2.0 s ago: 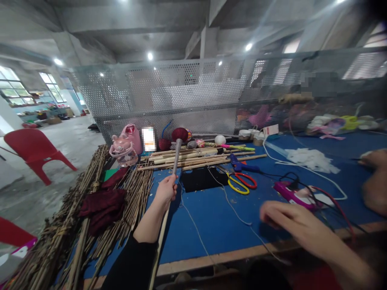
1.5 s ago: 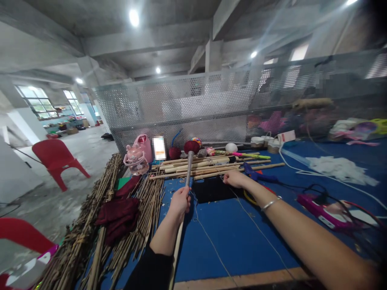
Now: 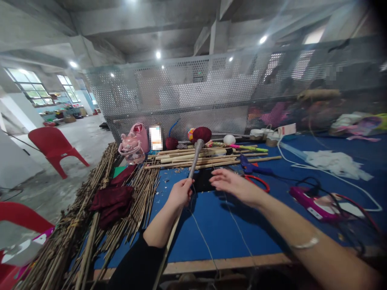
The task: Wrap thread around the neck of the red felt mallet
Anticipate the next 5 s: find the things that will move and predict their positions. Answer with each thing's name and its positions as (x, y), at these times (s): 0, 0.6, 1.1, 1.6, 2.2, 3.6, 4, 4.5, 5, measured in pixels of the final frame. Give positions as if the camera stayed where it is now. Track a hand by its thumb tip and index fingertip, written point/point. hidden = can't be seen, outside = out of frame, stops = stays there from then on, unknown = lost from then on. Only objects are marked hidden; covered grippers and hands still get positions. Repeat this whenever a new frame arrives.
red felt mallet with wooden handle: (184, 196) (190, 197) (196, 190) (202, 192) (201, 195) (201, 188) (199, 190) (197, 190) (199, 193)
long grey thread: (203, 235) (216, 223) (217, 219) (217, 217) (218, 222) (219, 215) (220, 218) (221, 220) (222, 220)
left hand: (193, 177)/(195, 183) (198, 180)/(199, 187) (203, 179)/(197, 184) (205, 182)/(205, 191) (207, 188)/(203, 192) (205, 180)/(204, 189) (206, 183)/(200, 189) (206, 184)/(200, 186) (207, 186)/(200, 189)
right hand: (217, 187)/(215, 176) (199, 185)/(201, 187) (200, 181)/(202, 184) (203, 183)/(201, 184) (202, 182)/(204, 186) (200, 175)/(199, 179) (199, 176)/(200, 181) stops

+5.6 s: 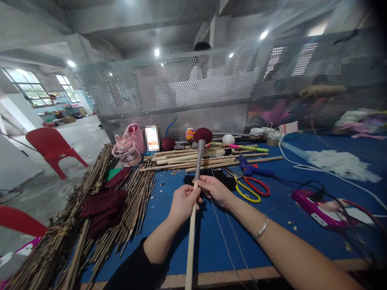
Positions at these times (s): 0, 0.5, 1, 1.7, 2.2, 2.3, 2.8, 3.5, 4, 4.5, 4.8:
red felt mallet with wooden handle: (195, 198) (194, 197) (195, 199) (199, 203) (201, 210) (201, 209) (203, 206) (203, 207) (204, 210) (198, 208) (200, 207)
long grey thread: (221, 231) (224, 232) (224, 231) (228, 233) (231, 242) (232, 242) (231, 239) (232, 240) (233, 241) (234, 242) (233, 237)
left hand: (200, 188)/(198, 195) (201, 189)/(199, 192) (202, 194)/(196, 198) (205, 194)/(201, 197) (206, 196)/(202, 200) (207, 196)/(205, 201) (210, 195)/(209, 199) (210, 197)/(206, 201) (210, 201)/(203, 205) (207, 198)/(199, 202) (207, 196)/(202, 200)
right hand: (196, 181)/(195, 185) (195, 183)/(196, 186) (193, 185)/(196, 189) (196, 185)/(197, 190) stops

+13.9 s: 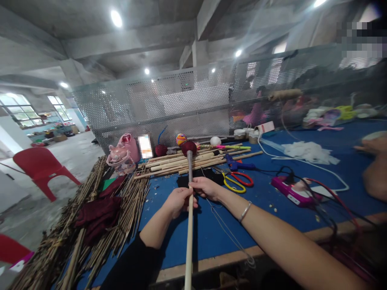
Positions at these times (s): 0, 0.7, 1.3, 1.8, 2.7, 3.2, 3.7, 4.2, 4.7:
left hand: (196, 188)/(193, 195) (198, 190)/(191, 196) (190, 185)/(190, 189) (181, 191)/(192, 181) (197, 188)/(195, 198) stops

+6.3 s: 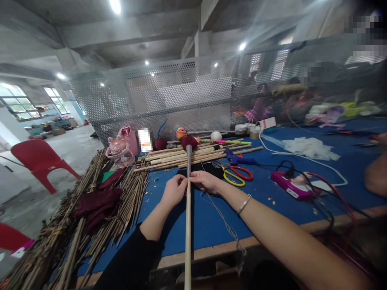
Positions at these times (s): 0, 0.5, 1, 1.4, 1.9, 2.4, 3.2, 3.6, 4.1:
left hand: (187, 179)/(188, 181) (185, 178)/(192, 172) (183, 178)/(190, 174) (179, 178)/(182, 172) (190, 171)/(186, 176) (190, 183)/(184, 192) (196, 184)/(193, 191) (196, 184)/(190, 192) (196, 185)/(190, 193)

